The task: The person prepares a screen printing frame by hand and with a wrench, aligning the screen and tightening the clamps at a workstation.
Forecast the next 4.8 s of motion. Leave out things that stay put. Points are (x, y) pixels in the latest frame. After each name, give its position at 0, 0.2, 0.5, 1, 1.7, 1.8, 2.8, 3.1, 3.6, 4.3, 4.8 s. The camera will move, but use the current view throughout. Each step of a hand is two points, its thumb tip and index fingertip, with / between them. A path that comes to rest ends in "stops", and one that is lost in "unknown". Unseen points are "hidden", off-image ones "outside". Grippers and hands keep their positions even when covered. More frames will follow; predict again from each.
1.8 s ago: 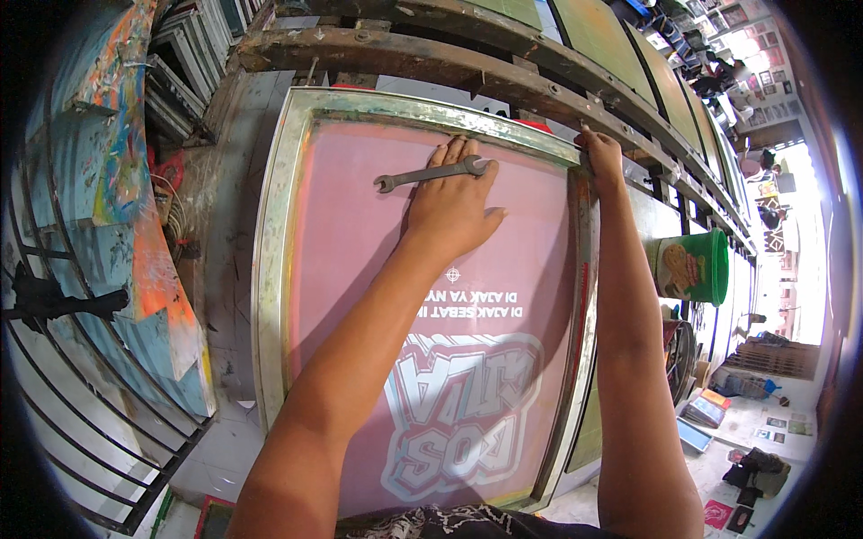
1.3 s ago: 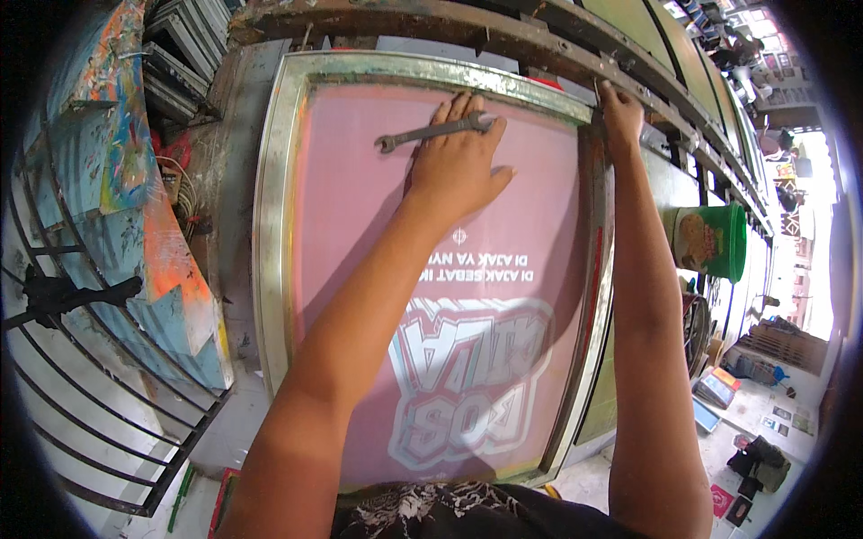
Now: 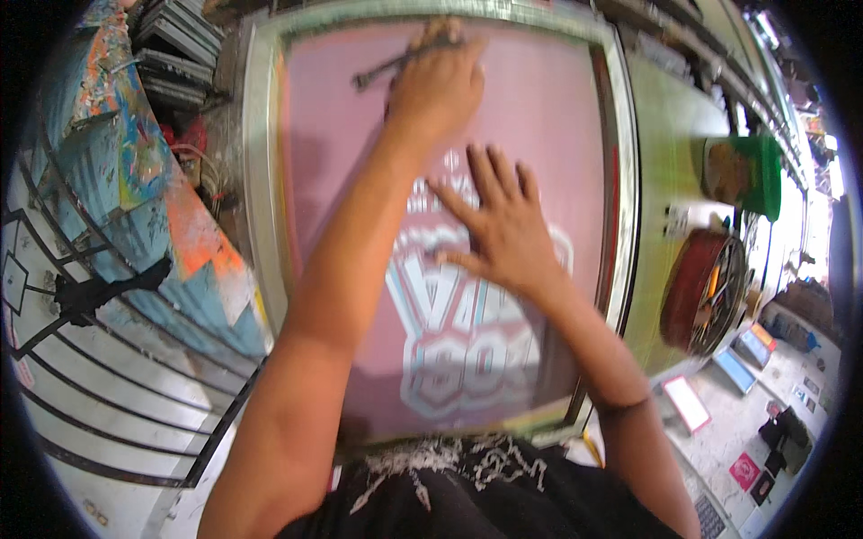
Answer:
metal open-end wrench: (407, 58) hidden hidden hidden (401, 59) (379, 68) (624, 29) (620, 31) (622, 25) (614, 13) (613, 13)
pink printing screen with metal frame: (442, 189) (440, 209) (451, 248) (456, 256) (442, 188) (434, 192) (448, 186) stops
left hand: (479, 67)/(480, 38) (468, 56)/(469, 30) (466, 48)/(471, 24) (463, 40)/(468, 17) (476, 76)/(474, 40) (476, 78)/(472, 41) (487, 76)/(477, 37) stops
right hand: (435, 253)/(435, 177) (449, 308)/(436, 248) (467, 449)/(448, 421) (468, 456)/(450, 421) (441, 127)/(425, 84) (405, 64)/(392, 42) (606, 21)/(613, 34) (603, 22)/(600, 29) (604, 22)/(603, 29) (594, 17)/(603, 27) (593, 14)/(596, 24)

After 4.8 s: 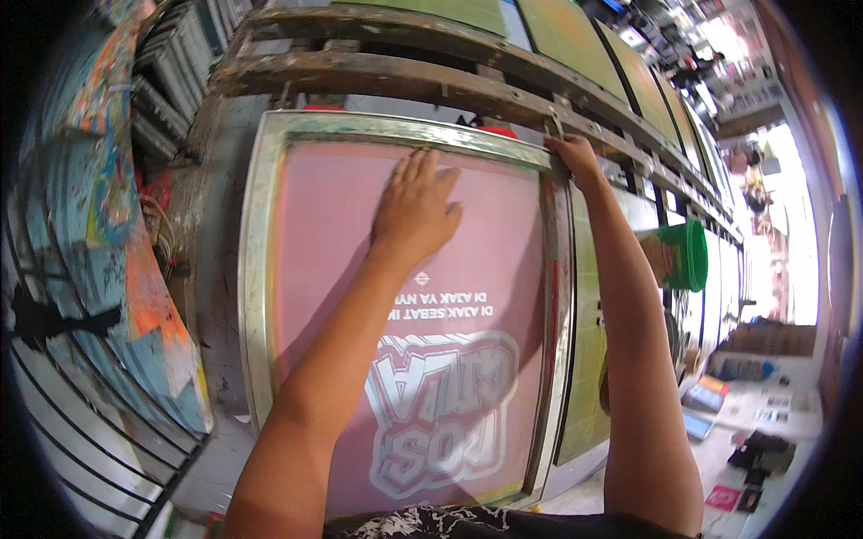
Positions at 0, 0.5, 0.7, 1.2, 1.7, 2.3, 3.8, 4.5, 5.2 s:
metal open-end wrench: (562, 136) (535, 127) (525, 115) (528, 117) (530, 120) (534, 123) (533, 119) (553, 146) (554, 140)
pink printing screen with metal frame: (413, 296) (440, 296) (440, 296) (440, 296) (440, 296) (440, 296) (439, 294) (428, 284) (429, 283)
left hand: (455, 203)/(452, 167) (493, 110)/(495, 82) (506, 96)/(524, 83) (506, 114)/(512, 103) (509, 121)/(517, 108) (518, 114)/(530, 89) (515, 108)/(529, 105) (528, 117)/(534, 117) (538, 115)/(544, 107)
right hand: (545, 138)/(546, 146) (520, 129)/(529, 135) (515, 123)/(522, 126) (518, 126)/(524, 129) (521, 132)/(527, 135) (523, 131)/(529, 135) (543, 122)/(534, 133) (563, 152)/(557, 142) (562, 134)/(566, 135)

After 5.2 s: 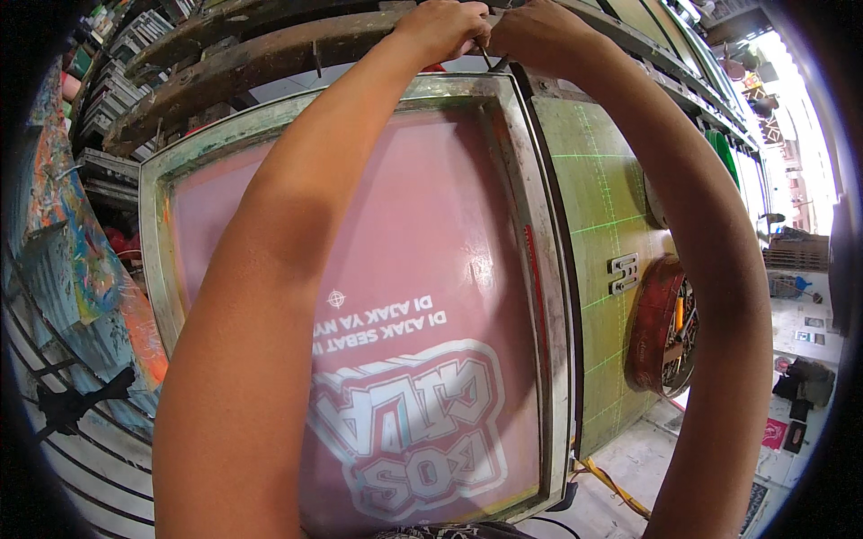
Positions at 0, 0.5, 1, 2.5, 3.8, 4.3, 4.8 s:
metal open-end wrench: (500, 62) (513, 67) (523, 72) (503, 61) hidden (590, 124) (219, 103)
pink printing screen with metal frame: (361, 294) (356, 296) (360, 299) (361, 296) (356, 299) (343, 326) (341, 321)
left hand: (471, 36)/(479, 25) (462, 35)/(465, 29) (469, 42)/(471, 45) (468, 39)/(473, 41) (472, 45)/(475, 45) (204, 157)/(183, 120) (184, 236)/(184, 235)
right hand: (509, 51)/(516, 52) (468, 52)/(465, 44) (528, 78)/(518, 67) (516, 58)/(516, 53) (521, 65)/(538, 61) (588, 135)/(579, 116) (222, 103)/(217, 98)

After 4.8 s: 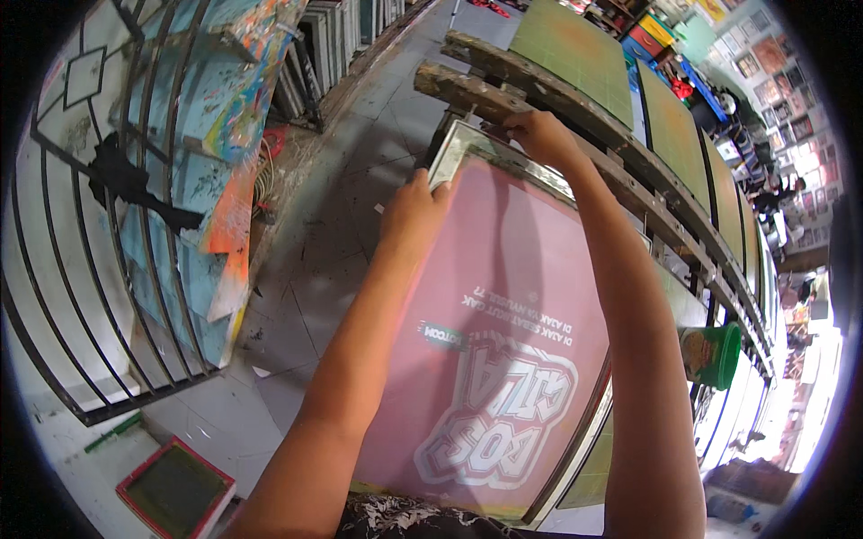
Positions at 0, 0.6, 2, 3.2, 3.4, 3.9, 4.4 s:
metal open-end wrench: (504, 131) (476, 110) (496, 117) (485, 117) (493, 127) (490, 127) hidden
left hand: (441, 185)/(420, 181) (441, 184)/(419, 184) (453, 97)/(461, 108) (459, 94)/(468, 104) (450, 90)/(470, 107) (457, 102)/(470, 103) (462, 101)/(470, 102)
right hand: (509, 133)/(503, 125) (484, 109)/(481, 104) (503, 123)/(504, 120) (499, 123)/(493, 114) (496, 132)/(488, 125) (496, 134)/(485, 128) (463, 103)/(466, 99)

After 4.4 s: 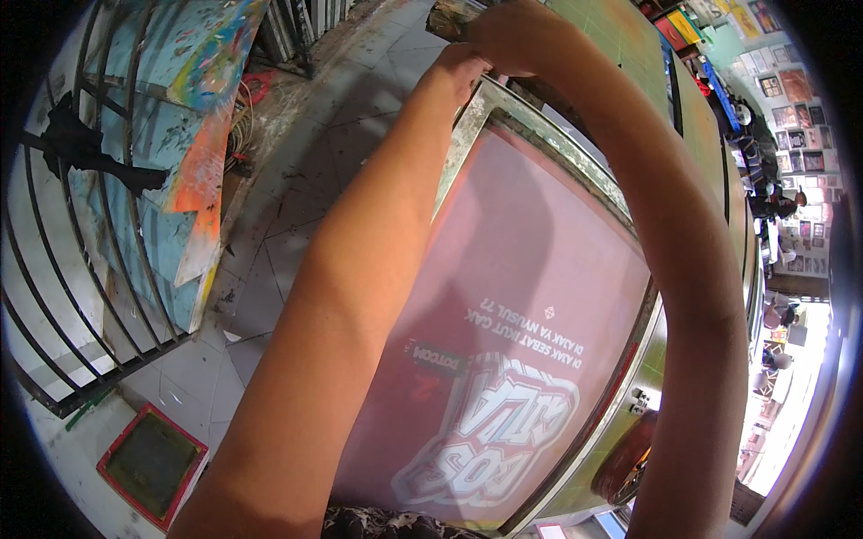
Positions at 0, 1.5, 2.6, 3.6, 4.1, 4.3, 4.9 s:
metal open-end wrench: hidden (527, 54) (529, 57) (527, 89) (547, 67) (556, 58) (569, 94)
left hand: (496, 57)/(506, 60) (482, 50)/(495, 64) (472, 49)/(482, 61) (486, 59)/(497, 68) (487, 43)/(496, 55) (487, 53)/(490, 67) (483, 75)/(479, 82)
right hand: (499, 59)/(502, 55) (526, 63)/(523, 54) (545, 47)/(528, 57) (538, 94)/(527, 86) (496, 36)/(496, 31) (545, 43)/(540, 41) (582, 109)/(575, 100)

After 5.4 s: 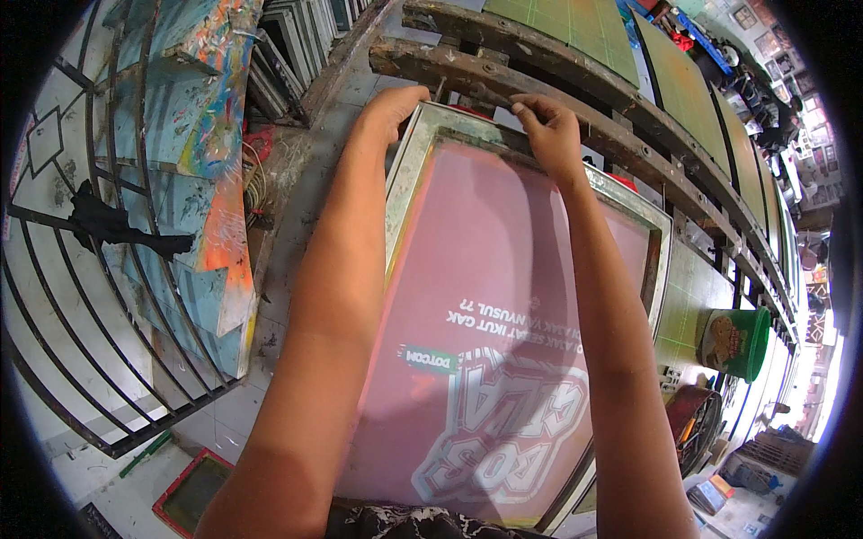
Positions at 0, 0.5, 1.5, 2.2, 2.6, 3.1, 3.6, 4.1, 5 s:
metal open-end wrench: (507, 104) (471, 108) (444, 82) (467, 89) (480, 93) (482, 107) (472, 99) (458, 96) (515, 64)
pink printing screen with metal frame: (491, 310) (494, 310) (499, 313) (504, 311) (512, 312) stops
left hand: (432, 95)/(434, 107) (419, 90)/(430, 101) (444, 84)/(457, 92) (454, 71)/(460, 76) (452, 75)/(463, 80) (451, 76)/(462, 82) (453, 76)/(463, 80) (453, 75)/(463, 77) (444, 72)/(452, 86)
right hand: (516, 108)/(513, 100) (487, 113)/(480, 101) (452, 73)/(450, 73) (436, 76)/(438, 68) (492, 91)/(486, 84) (494, 110)/(490, 102) (485, 104)/(477, 94) (473, 100)/(451, 93) (527, 74)/(517, 61)

